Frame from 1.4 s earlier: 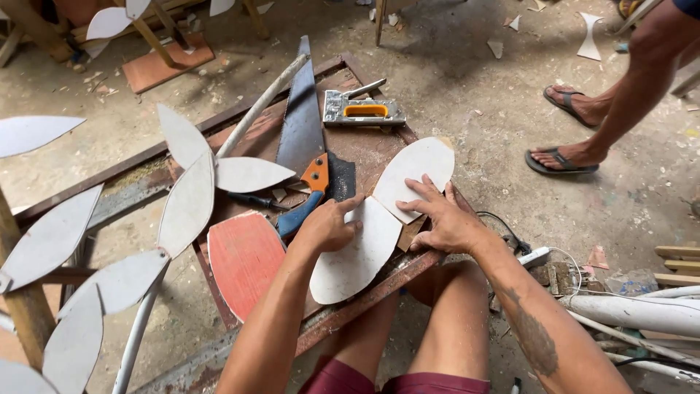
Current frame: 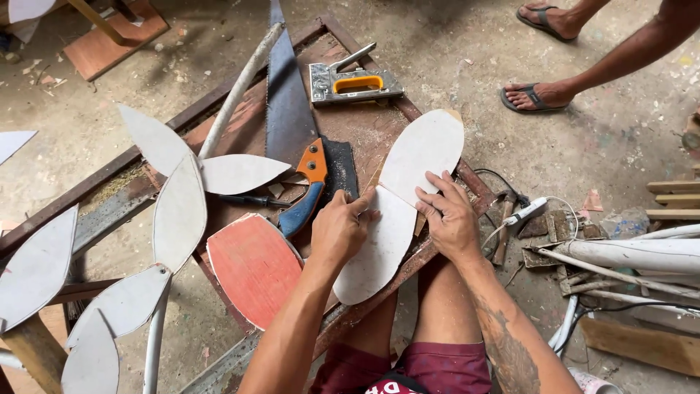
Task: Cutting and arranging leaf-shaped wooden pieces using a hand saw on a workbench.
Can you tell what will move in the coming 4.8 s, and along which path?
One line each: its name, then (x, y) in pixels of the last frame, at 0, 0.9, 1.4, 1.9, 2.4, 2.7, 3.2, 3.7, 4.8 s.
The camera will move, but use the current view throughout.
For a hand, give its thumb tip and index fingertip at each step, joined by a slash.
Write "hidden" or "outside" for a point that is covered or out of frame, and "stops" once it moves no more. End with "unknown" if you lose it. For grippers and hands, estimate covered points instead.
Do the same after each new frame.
white leaf-shaped wooden piece: (374, 247) (342, 232) (434, 294) (423, 294) (350, 225) (378, 253) (384, 253) (383, 250) (379, 265)
left hand: (373, 212)/(373, 192) (329, 184)/(325, 162) (394, 341)/(399, 336) (382, 337)/(390, 338) (329, 177)/(322, 154) (374, 208)/(377, 185) (374, 210)/(374, 191) (373, 208)/(374, 190) (382, 203)/(384, 181)

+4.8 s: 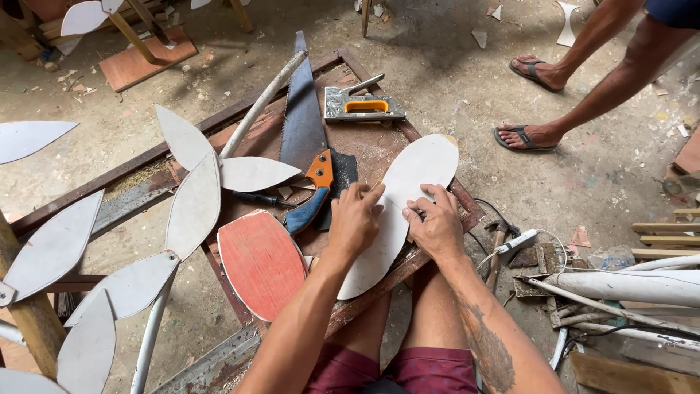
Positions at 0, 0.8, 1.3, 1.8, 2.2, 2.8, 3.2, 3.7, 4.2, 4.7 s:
metal staple gun with orange grip: (363, 106) (363, 106) (363, 106) (358, 103) (358, 101) (355, 102) (357, 118) (351, 123) (349, 164) (344, 249)
left hand: (379, 208)/(382, 189) (384, 203)/(381, 192) (376, 119)/(375, 121) (400, 97)/(374, 101) (402, 100)/(374, 105) (404, 115)/(387, 105) (388, 158)/(378, 119) (389, 142)/(352, 110) (355, 201)/(320, 159) (357, 283)/(329, 226)

